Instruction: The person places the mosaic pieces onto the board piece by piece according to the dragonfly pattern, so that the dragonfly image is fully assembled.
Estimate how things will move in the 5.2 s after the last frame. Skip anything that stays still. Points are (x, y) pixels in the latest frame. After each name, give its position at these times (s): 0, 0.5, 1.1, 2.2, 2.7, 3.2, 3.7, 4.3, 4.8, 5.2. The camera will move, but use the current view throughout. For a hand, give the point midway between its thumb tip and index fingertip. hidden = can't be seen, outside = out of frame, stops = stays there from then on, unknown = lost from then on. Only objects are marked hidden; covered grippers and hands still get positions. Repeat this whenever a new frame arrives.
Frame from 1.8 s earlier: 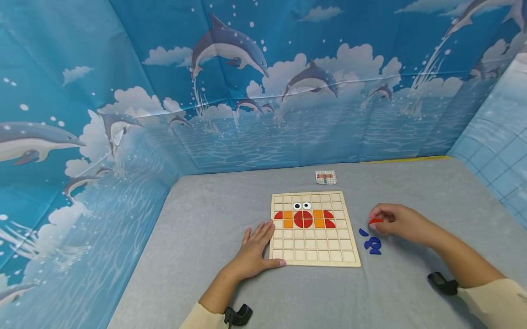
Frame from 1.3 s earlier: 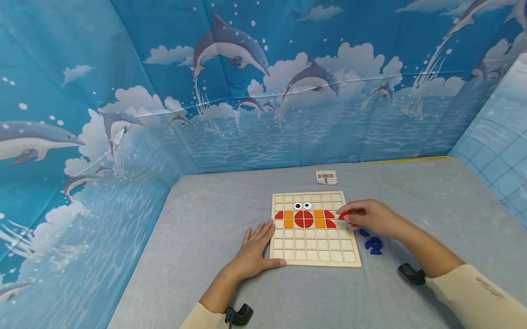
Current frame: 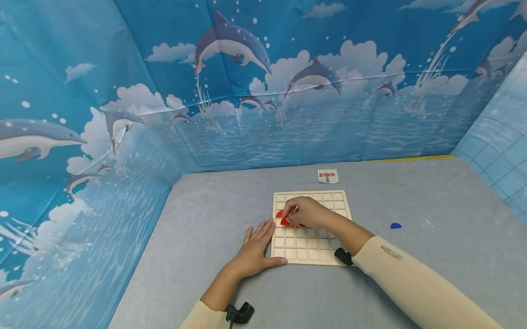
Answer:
right hand: (295, 219) (290, 220) (289, 222) (289, 222) (293, 208) (314, 197) (340, 195) (363, 213) (369, 224) (369, 230)

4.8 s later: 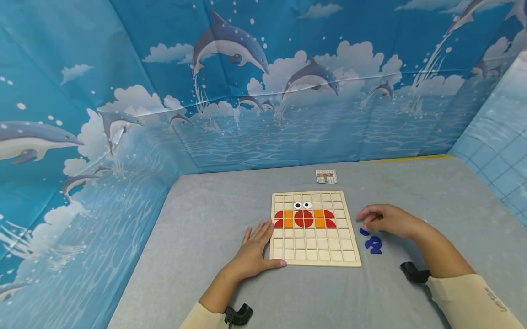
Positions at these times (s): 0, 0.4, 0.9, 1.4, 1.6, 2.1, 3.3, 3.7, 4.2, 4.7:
blue semicircle mosaic piece: (364, 231) (364, 231) (364, 231) (363, 229) (362, 228) (340, 224) (302, 231) stops
right hand: (367, 223) (367, 229) (369, 231) (370, 230) (369, 228) (348, 222) (311, 229) (310, 230) (310, 231) (313, 224)

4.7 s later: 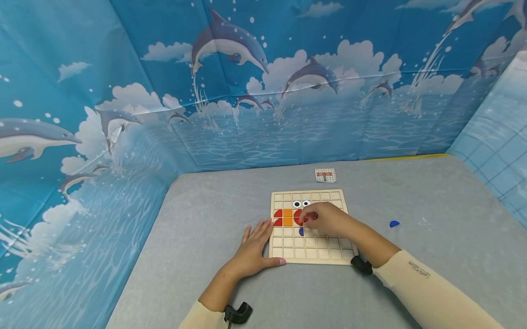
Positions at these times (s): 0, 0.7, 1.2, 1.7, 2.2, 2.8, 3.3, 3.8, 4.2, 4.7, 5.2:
blue semicircle mosaic piece: (367, 242) (367, 242) (367, 242) (367, 242) (367, 242) (361, 237) (344, 233) (324, 229) (313, 230) (308, 231) (308, 231)
right hand: (312, 224) (335, 216) (358, 221) (371, 238) (374, 244) (368, 238) (352, 234) (333, 231) (321, 228) (315, 228) (314, 227)

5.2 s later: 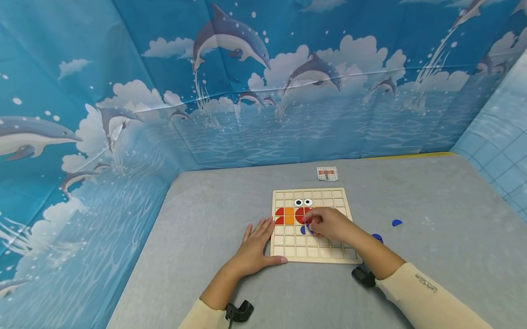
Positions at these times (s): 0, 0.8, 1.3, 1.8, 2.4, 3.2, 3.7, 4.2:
right hand: (316, 226) (317, 228) (317, 228) (318, 227) (322, 223) (349, 214) (370, 221) (382, 233)

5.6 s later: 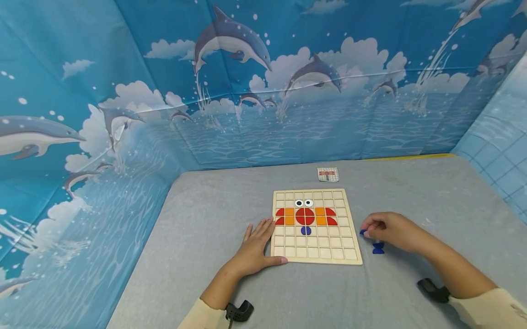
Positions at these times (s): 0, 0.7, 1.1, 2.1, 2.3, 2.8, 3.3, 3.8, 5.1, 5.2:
blue semicircle mosaic piece: (364, 232) (326, 232) (311, 233) (304, 242) stops
right hand: (371, 234) (335, 231) (321, 232) (309, 241) (309, 241) (309, 242) (312, 237) (327, 228) (384, 243) (385, 244)

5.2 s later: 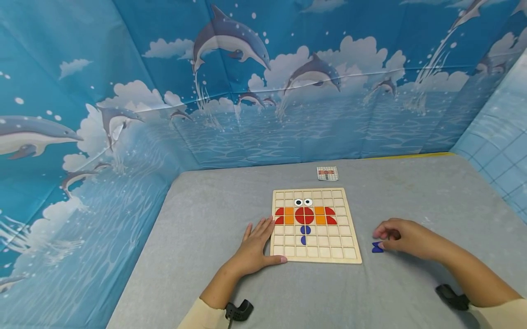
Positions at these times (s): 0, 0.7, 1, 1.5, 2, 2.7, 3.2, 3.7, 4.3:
blue semicircle mosaic piece: (376, 244) (379, 245) (379, 244) (369, 237) (349, 237) (325, 239) (311, 239) stops
right hand: (384, 243) (387, 248) (386, 246) (375, 238) (358, 238) (333, 239) (321, 235) stops

